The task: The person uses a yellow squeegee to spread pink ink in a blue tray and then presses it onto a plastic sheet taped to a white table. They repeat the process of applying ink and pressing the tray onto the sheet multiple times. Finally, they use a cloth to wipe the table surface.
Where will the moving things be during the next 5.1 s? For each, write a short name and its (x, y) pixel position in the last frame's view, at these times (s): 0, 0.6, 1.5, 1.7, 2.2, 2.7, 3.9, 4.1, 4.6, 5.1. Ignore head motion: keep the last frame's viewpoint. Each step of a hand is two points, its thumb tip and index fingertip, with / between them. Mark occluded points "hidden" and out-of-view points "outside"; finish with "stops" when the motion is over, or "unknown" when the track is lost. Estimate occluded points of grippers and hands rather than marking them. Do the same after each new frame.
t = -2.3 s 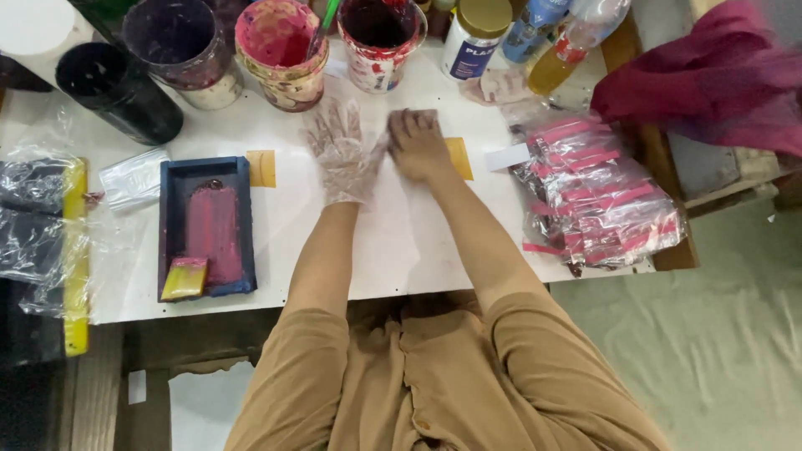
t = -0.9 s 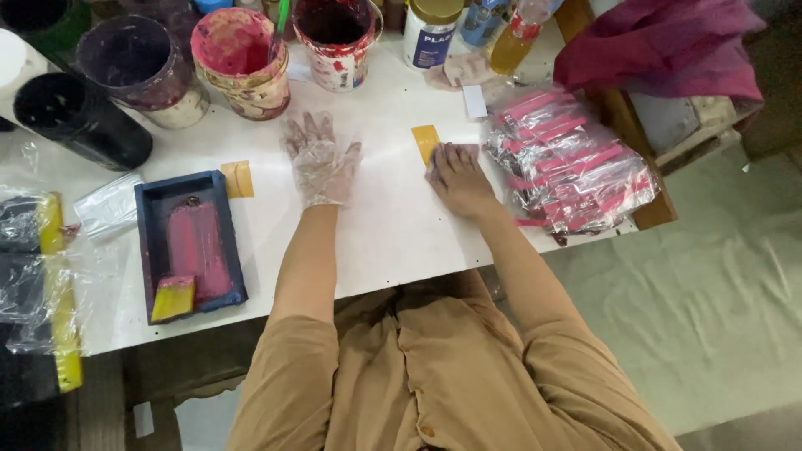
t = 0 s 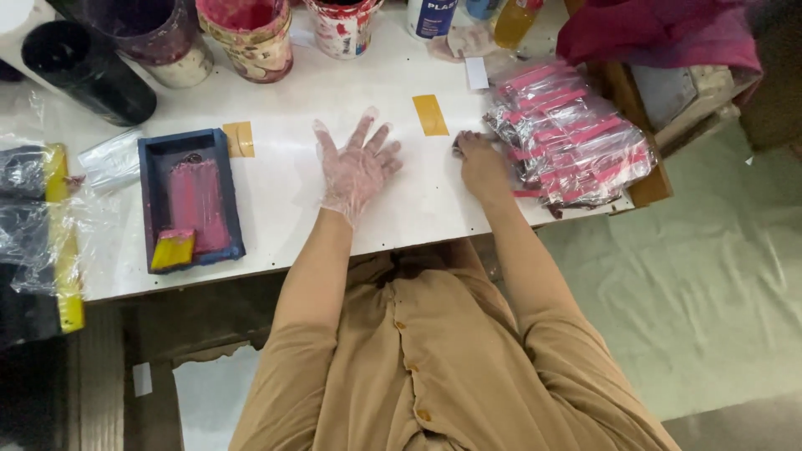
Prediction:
small ink-stained wiping cloth: (465, 143) (380, 127) (350, 121) (360, 115) (359, 112) (363, 84) (357, 129) (380, 111) (294, 147) (316, 104)
left hand: (312, 131)/(362, 115) (308, 137)/(360, 125) (299, 143)/(355, 128) (298, 145)/(356, 127) (296, 141)/(354, 125) (300, 139)/(357, 125) (315, 136)/(358, 122) (286, 139)/(332, 124) (203, 154)/(238, 133) (183, 161)/(218, 138)
right hand: (463, 157)/(458, 139) (389, 132)/(369, 121) (359, 134)/(350, 135) (367, 128)/(359, 126) (365, 119)/(358, 120) (365, 93)/(357, 90) (368, 130)/(351, 130) (386, 121)/(375, 107) (298, 169)/(286, 150) (317, 118)/(311, 98)

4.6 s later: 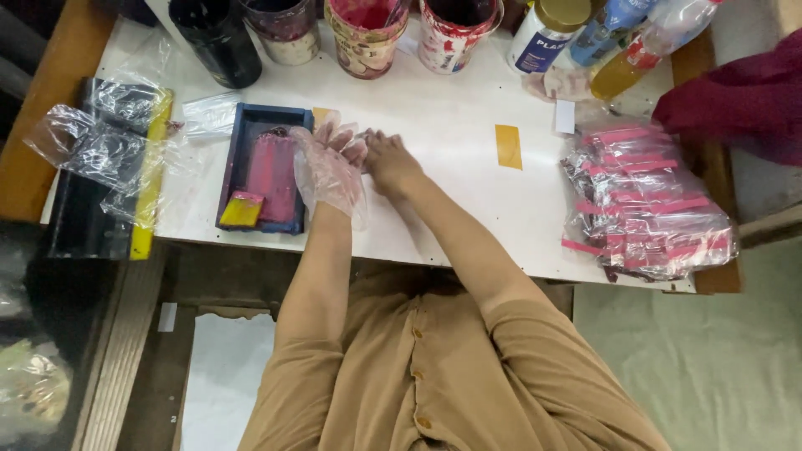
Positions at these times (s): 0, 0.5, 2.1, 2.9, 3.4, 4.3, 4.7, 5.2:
small ink-stained wiping cloth: (371, 144) (401, 108) (519, 167) (456, 105) (493, 92) (495, 61) stops
left hand: (296, 132)/(329, 121) (278, 135)/(312, 121) (439, 152)/(450, 139) (443, 98)/(429, 81) (449, 106)/(436, 85) (464, 119)/(446, 99) (373, 105)/(377, 88) (315, 110)/(342, 88)
right hand: (369, 165)/(362, 145) (399, 122)/(398, 101) (506, 176)/(522, 156) (444, 122)/(446, 102) (463, 129)/(463, 114) (465, 92)/(478, 71) (422, 112)/(422, 103) (375, 174)/(375, 176)

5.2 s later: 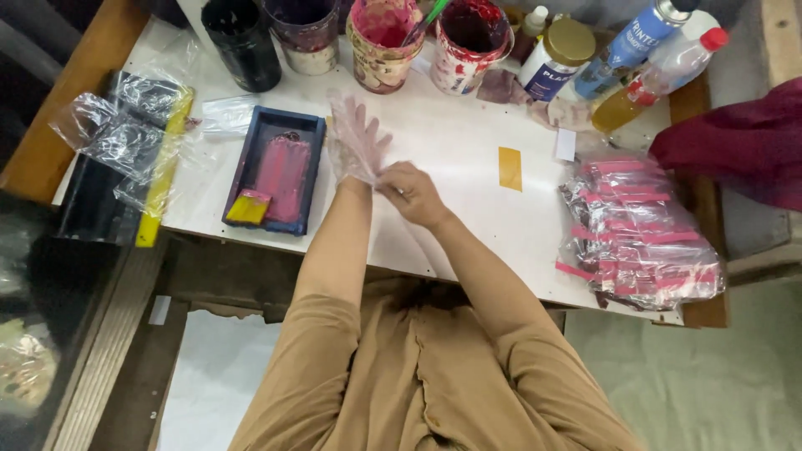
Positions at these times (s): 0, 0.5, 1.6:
left hand: (322, 119)/(350, 100) (402, 113)/(365, 80) (379, 125)/(374, 138)
right hand: (375, 184)/(374, 186) (375, 183)/(385, 154) (374, 188)/(372, 190)

